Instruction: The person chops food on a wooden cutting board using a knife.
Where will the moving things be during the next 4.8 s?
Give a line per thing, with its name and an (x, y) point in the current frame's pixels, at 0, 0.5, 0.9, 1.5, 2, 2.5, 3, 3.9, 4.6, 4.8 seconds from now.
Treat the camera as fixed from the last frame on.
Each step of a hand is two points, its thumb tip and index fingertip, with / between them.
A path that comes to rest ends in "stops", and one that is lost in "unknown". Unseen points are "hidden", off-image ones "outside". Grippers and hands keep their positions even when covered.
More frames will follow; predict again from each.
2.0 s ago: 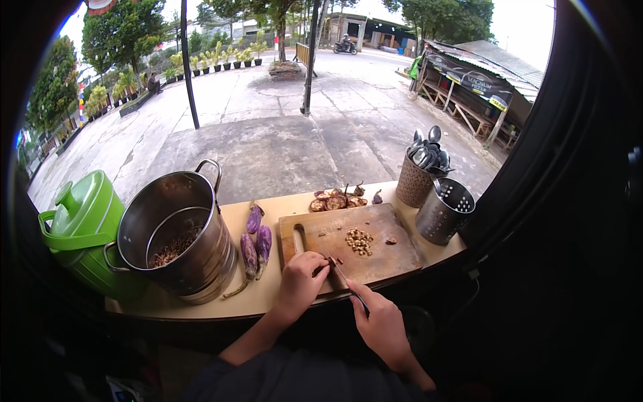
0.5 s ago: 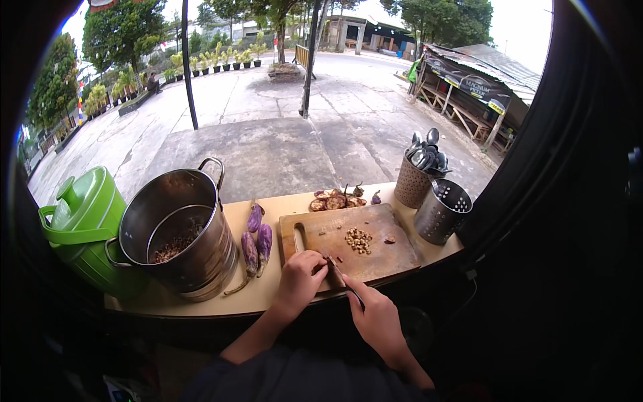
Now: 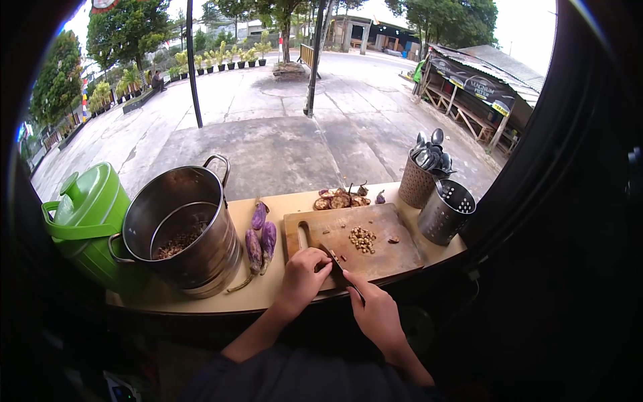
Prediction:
black-handled knife: (344, 273) (349, 279) (348, 281) (343, 271) (349, 280) (361, 281) (370, 282) (358, 286) stops
left hand: (329, 266)/(325, 262) (327, 266)/(325, 262) (326, 265)/(323, 262) (328, 266)/(324, 263) (326, 264)/(323, 260) (325, 263)/(325, 252) (321, 258)/(339, 252) (322, 266)/(322, 260) stops
right hand: (349, 290)/(347, 272) (353, 295)/(352, 276) (355, 299)/(353, 281) (350, 285)/(347, 269) (356, 301)/(353, 285) (366, 296)/(366, 278) (376, 299)/(376, 281) (366, 298)/(363, 282) (358, 301)/(358, 285) (361, 301)/(361, 285)

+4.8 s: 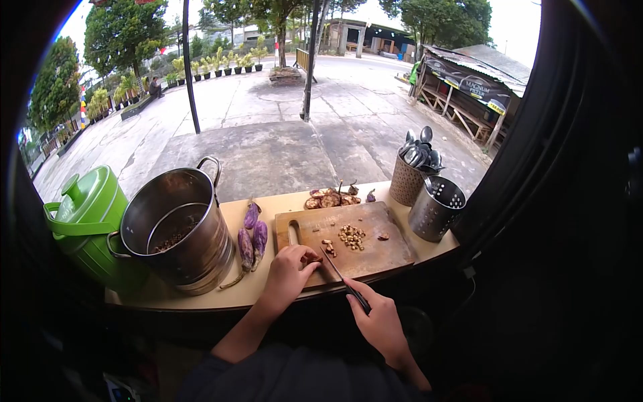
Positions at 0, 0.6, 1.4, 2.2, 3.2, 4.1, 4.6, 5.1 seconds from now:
black-handled knife: (344, 281) (338, 286) (341, 282) (337, 280) (338, 281) (354, 291) (375, 291) (357, 296)
left hand: (316, 265)/(312, 256) (313, 263)/(311, 256) (313, 264)/(310, 255) (308, 263)/(307, 258) (308, 262)/(306, 257) (307, 261)/(320, 252) (323, 248)/(330, 243) (323, 248)/(322, 238)
right hand: (349, 296)/(349, 280) (344, 301)/(341, 283) (347, 297)/(346, 282) (343, 294)/(342, 279) (344, 296)/(342, 281) (359, 305)/(365, 291) (376, 302)/(383, 290) (362, 307)/(367, 293)

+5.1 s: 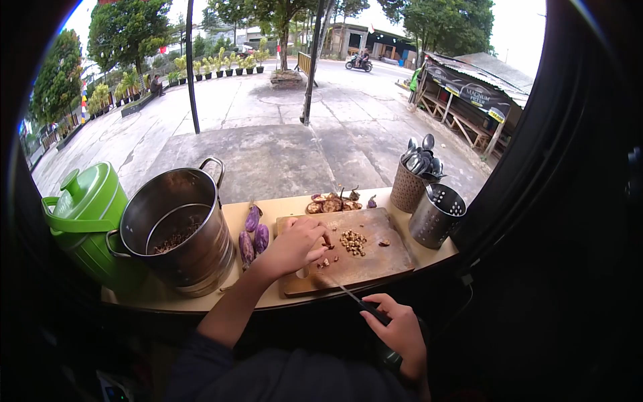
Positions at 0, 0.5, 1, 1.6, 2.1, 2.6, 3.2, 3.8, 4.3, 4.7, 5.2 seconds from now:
black-handled knife: (359, 301) (356, 281) (361, 285) (354, 285) (354, 286) (355, 289) (347, 284) (354, 282) (349, 286) (342, 277) (350, 284)
left hand: (325, 253)/(325, 243) (322, 271)/(320, 262) (330, 267)/(327, 260) (329, 266)/(328, 261) (330, 268)/(330, 261) (328, 267)/(325, 262) stops
right hand: (364, 312)/(369, 298) (363, 292)/(369, 280) (367, 297)/(371, 285) (359, 297)/(364, 283) (357, 298)/(362, 285) (359, 305)/(361, 288) (350, 295)/(350, 280) (358, 296)/(358, 281) (354, 300)/(353, 284) (347, 291)/(347, 278) (355, 297)/(354, 280)

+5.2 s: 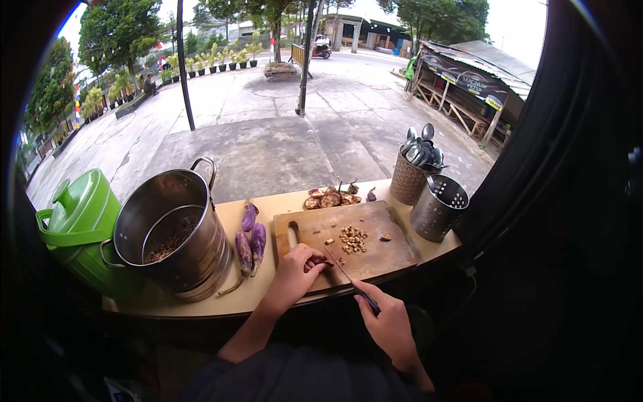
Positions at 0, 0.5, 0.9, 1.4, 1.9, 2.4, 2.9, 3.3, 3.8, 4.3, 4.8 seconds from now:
black-handled knife: (352, 283) (349, 286) (343, 276) (360, 281) (350, 287) (348, 283) (348, 282) (349, 280) (372, 274) (380, 269) (375, 266)
eggplant slice: (323, 262) (320, 263) (318, 264) (320, 264) (318, 263) (318, 263) (317, 263) (318, 261) (334, 256) hidden hidden
left hand: (325, 266)/(322, 258) (323, 266)/(322, 259) (324, 265)/(322, 260) (325, 266)/(323, 259) (323, 266)/(321, 260) (322, 265)/(321, 260) (322, 263)/(320, 258) (324, 264)/(322, 258) (331, 255)/(328, 251) (355, 253)/(354, 246) (355, 259)/(360, 248)
right hand: (357, 297)/(356, 280) (354, 300)/(353, 284) (349, 289)/(349, 277) (362, 291)/(364, 274) (357, 302)/(356, 285) (354, 297)/(353, 283) (352, 293)/(352, 281) (355, 292)/(355, 280) (378, 283)/(380, 269) (385, 279)/(390, 266) (380, 276)/(385, 265)

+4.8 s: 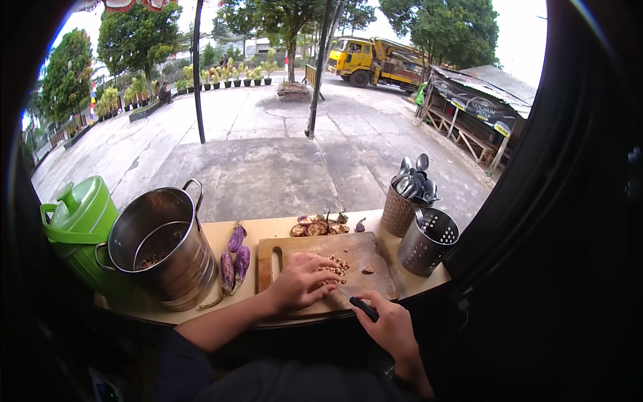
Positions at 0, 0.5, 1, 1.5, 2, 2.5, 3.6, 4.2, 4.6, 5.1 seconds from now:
black-handled knife: (350, 298) (352, 304) (364, 307) (376, 306) (372, 306) (372, 305) (350, 303) (344, 306) (338, 305) (347, 305)
left hand: (331, 290)/(337, 280) (328, 294)/(338, 286) (324, 287)/(328, 280) (327, 285)/(327, 280) (327, 283)/(329, 279) (313, 267)/(318, 259) (307, 273)/(300, 272) (310, 283)/(304, 278) stops
right hand: (354, 309)/(361, 298) (356, 315)/(362, 302) (368, 318)/(374, 306) (381, 317)/(387, 305) (378, 318)/(384, 305) (377, 317)/(384, 305) (356, 311)/(359, 300) (352, 317)/(349, 301) (343, 317)/(340, 300) (352, 317)/(350, 302)

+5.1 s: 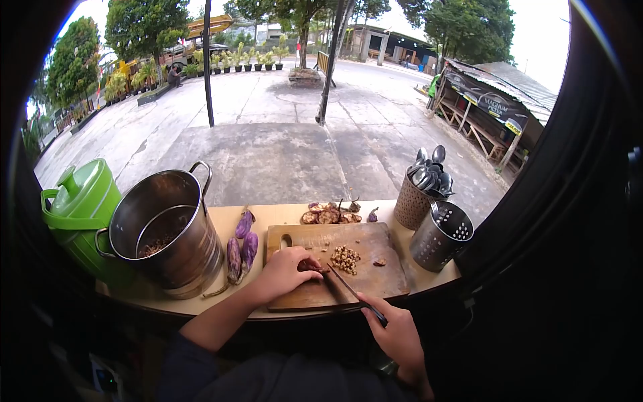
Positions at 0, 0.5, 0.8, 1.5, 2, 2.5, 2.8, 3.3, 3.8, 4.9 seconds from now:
black-handled knife: (358, 298) (353, 301) (352, 298) (352, 301) (366, 302) (388, 311) (408, 295) (418, 299) (411, 300) (360, 305)
small purple eggplant chunk: (379, 262) (379, 262) (379, 262) (379, 262) (379, 262) (379, 262) (379, 262) (382, 265) (369, 249) (319, 275)
left hand: (320, 275)/(317, 267) (317, 273)/(315, 268) (317, 273)/(314, 268) (318, 273)/(314, 268) (333, 279)/(341, 263) (325, 271)/(325, 268) (324, 261)/(328, 256) (383, 270)/(379, 263) (369, 257)/(369, 252) (316, 281)/(314, 274)
right hand: (362, 311)/(361, 296) (357, 313)/(356, 298) (359, 310)/(357, 297) (360, 313)/(358, 298) (368, 312)/(374, 298) (387, 319)/(392, 304) (415, 313)/(419, 301) (423, 317)/(428, 306) (417, 318)/(422, 306) (363, 316)/(365, 298)

